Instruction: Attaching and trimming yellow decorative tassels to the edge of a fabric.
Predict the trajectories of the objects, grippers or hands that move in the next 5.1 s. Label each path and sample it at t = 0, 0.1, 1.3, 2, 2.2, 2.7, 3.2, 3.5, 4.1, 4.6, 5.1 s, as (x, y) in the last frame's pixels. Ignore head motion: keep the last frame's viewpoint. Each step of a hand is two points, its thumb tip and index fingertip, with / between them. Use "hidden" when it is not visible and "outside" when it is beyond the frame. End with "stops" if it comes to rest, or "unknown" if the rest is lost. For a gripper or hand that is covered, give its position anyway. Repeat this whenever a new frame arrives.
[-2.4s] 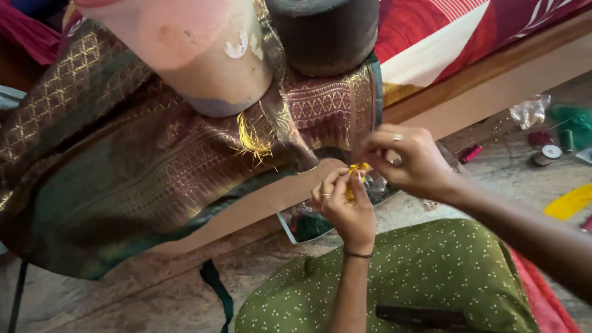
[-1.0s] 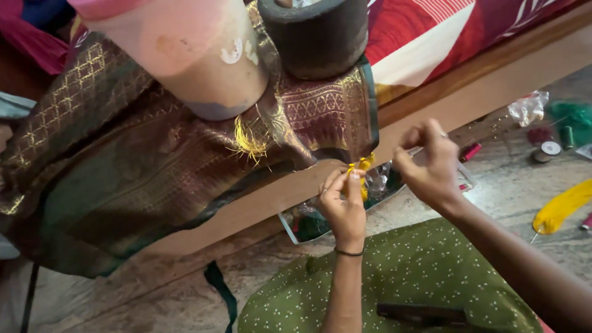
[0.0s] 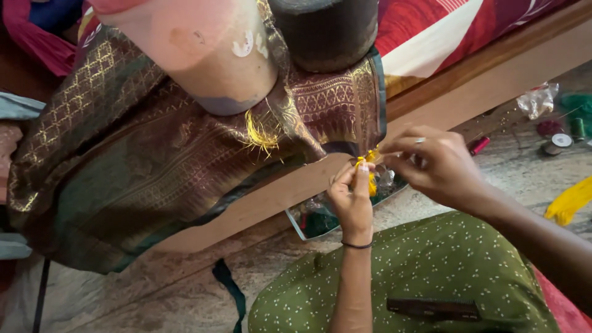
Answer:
yellow thread bundle with needle: (371, 183) (372, 184) (368, 182) (377, 179) (380, 173) (370, 159) (374, 170) (379, 173) (372, 176) stops
yellow tassels: (367, 158) (363, 161) (359, 159) (378, 151) (373, 154) (370, 149) (372, 146) (376, 147) (375, 150) (373, 152) (372, 154)
left hand: (362, 165)/(371, 168) (362, 166)/(370, 167) (361, 165)/(368, 166) (371, 159)/(369, 165) (374, 159)/(372, 163) (380, 163)/(366, 159) (361, 151)/(360, 148) (371, 157)/(369, 152) (362, 157)/(362, 157) (360, 157)/(364, 160) (362, 161)/(365, 165)
right hand: (386, 159)/(381, 148) (377, 170)/(373, 158) (367, 168)/(362, 158) (387, 165)/(384, 161) (382, 148)/(380, 148) (379, 147)/(374, 149) (384, 148)/(381, 148) (384, 150)/(385, 150) (379, 162)/(378, 155) (380, 161)/(378, 157) (382, 163)/(381, 162)

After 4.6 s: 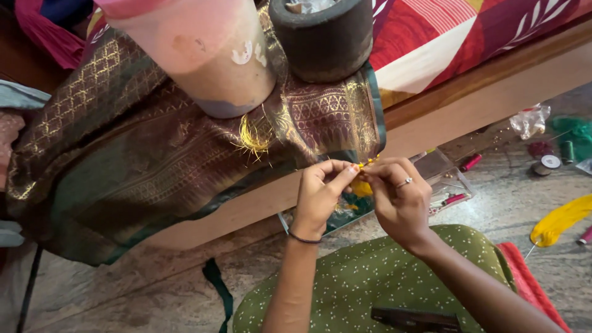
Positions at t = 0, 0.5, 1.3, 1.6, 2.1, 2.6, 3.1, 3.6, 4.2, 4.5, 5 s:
black-handled scissors: hidden hidden hidden hidden hidden hidden hidden hidden outside (475, 309) (431, 247)
yellow thread bundle with needle: (361, 187) (361, 189) (373, 186) (367, 189) (369, 183) (376, 178) (379, 181) (380, 175) (380, 175) (361, 180) (363, 197)
yellow tassels: (366, 164) (366, 166) (371, 161) (369, 162) (365, 164) (371, 163) (377, 162) (383, 160) (383, 160) (383, 160) (369, 168)
left hand: (354, 168)/(358, 171) (355, 172)/(358, 176) (367, 170)/(367, 166) (358, 169)/(356, 165) (355, 166)/(355, 166) (348, 160)/(347, 161) (369, 154)/(374, 167) (362, 176)/(359, 159) (348, 182)/(345, 182) (335, 177)/(336, 179) (340, 184)/(341, 185)
right hand: (372, 173)/(370, 169) (374, 175)/(373, 174) (382, 168)/(381, 167) (369, 166)/(376, 150) (378, 170)/(373, 167) (390, 161)/(389, 157) (384, 152)/(379, 154) (414, 258)/(421, 254) outside outside/(481, 324) (457, 281)/(464, 283)

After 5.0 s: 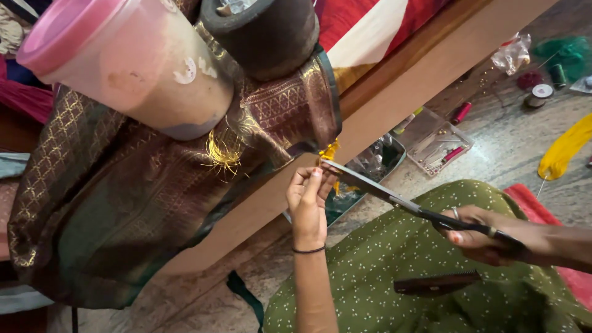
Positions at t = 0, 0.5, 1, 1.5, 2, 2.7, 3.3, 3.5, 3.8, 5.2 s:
black-handled scissors: (421, 211) (416, 208) (431, 205) (428, 204) (427, 198) (421, 196) (441, 184) (438, 175) (437, 161) (423, 141)
yellow thread bundle with needle: (333, 180) (337, 182) (343, 154) (342, 175) (344, 176) (344, 175) (338, 171) (340, 174) (341, 184) (349, 175)
yellow tassels: (328, 151) (333, 152) (344, 136) (341, 148) (340, 148) (340, 149) (345, 150) (349, 150) (340, 151) (343, 145)
left hand: (315, 172)/(317, 173) (315, 173)/(316, 175) (325, 155)/(327, 151) (335, 166)/(334, 159) (334, 166)/(332, 162) (334, 164)/(333, 160) (321, 159)/(329, 154) (329, 159)/(338, 160) (334, 165)/(343, 166) (339, 165)/(342, 164)
right hand: (452, 239)/(462, 239) (440, 233)/(458, 239) (460, 234)/(480, 235) (467, 223)/(480, 227) (454, 215)/(467, 225) (446, 221)/(464, 223) (473, 217)/(485, 209) (471, 211)/(485, 200) (483, 197)/(499, 180) (461, 173)/(466, 137)

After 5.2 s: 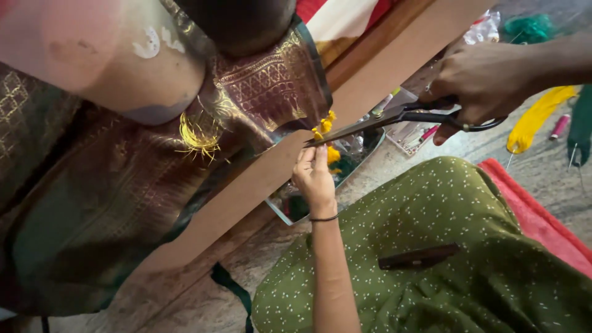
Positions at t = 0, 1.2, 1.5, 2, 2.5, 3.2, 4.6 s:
black-handled scissors: (405, 115) (469, 275) (451, 257) stops
yellow thread bundle with needle: (332, 155) (315, 166) (311, 172) (323, 182) (324, 284) stops
yellow tassels: (324, 126) (309, 116) (309, 116) (309, 116) (309, 116) (306, 122) (334, 118)
left hand: (322, 146)/(324, 145) (316, 157)/(324, 152) (317, 169)/(323, 163) (306, 171)/(308, 172) (298, 177)/(288, 173) (299, 133)/(300, 124) (290, 124)/(313, 116)
right hand: (441, 145)/(444, 111) (502, 298)/(496, 277) (394, 221)/(396, 212) (365, 199)/(371, 208) (358, 230)/(363, 239) (346, 261)/(356, 265) (343, 94)/(341, 99)

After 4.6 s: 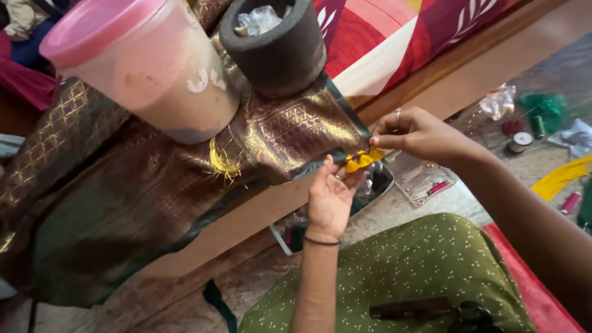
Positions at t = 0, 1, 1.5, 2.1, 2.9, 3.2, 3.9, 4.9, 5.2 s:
black-handled scissors: (467, 317) (467, 317) (467, 317) (455, 319) outside outside (465, 178) (465, 173) (464, 173)
yellow tassels: (364, 160) (361, 158) (360, 159) (366, 154) (366, 158) (365, 158) (351, 166) stops
left hand: (325, 160)/(347, 157) (328, 162)/(341, 160) (325, 160)/(341, 158) (353, 156)/(360, 154) (357, 157)/(358, 156) (355, 161)/(358, 161) (343, 169)/(348, 168) stops
right hand: (376, 142)/(374, 145) (370, 142)/(370, 139) (369, 143)/(372, 138) (432, 309)/(438, 300) outside outside (510, 210)/(499, 192) (507, 205)/(498, 184) (505, 207)/(494, 183)

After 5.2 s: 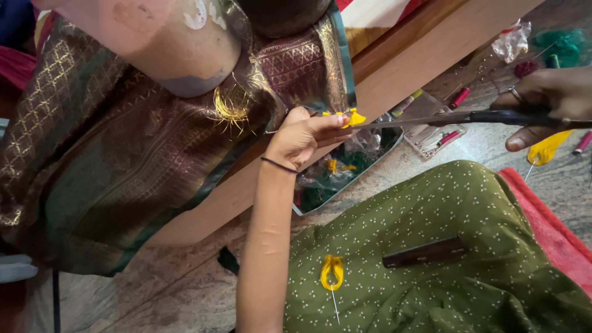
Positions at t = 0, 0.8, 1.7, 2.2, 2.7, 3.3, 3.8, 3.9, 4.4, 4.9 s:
black-handled scissors: (467, 117) (460, 113) (465, 116) (462, 112) (464, 117) (469, 124) (484, 150) (486, 191) (482, 308) (482, 308)
yellow tassels: (351, 118) (351, 119) (350, 121) (352, 121) (351, 122) (351, 123) (347, 126) (347, 129) (349, 125) (340, 142)
left hand: (339, 119)/(345, 120) (340, 119)/(345, 121) (339, 121)/(344, 122) (341, 123)/(345, 123) (340, 122)/(343, 123) (340, 123)/(343, 123) (338, 121)/(345, 125) (332, 120)/(340, 127) (342, 133)/(344, 128) (349, 141)/(348, 133)
right hand: (510, 150)/(499, 127) (506, 140)/(494, 124) (512, 146)/(497, 129) (505, 139)/(493, 127) (507, 145)/(496, 128) (510, 149)/(494, 136) (502, 181)/(492, 162) (494, 222)/(485, 201) (469, 283)/(464, 270) (361, 131)/(363, 102)

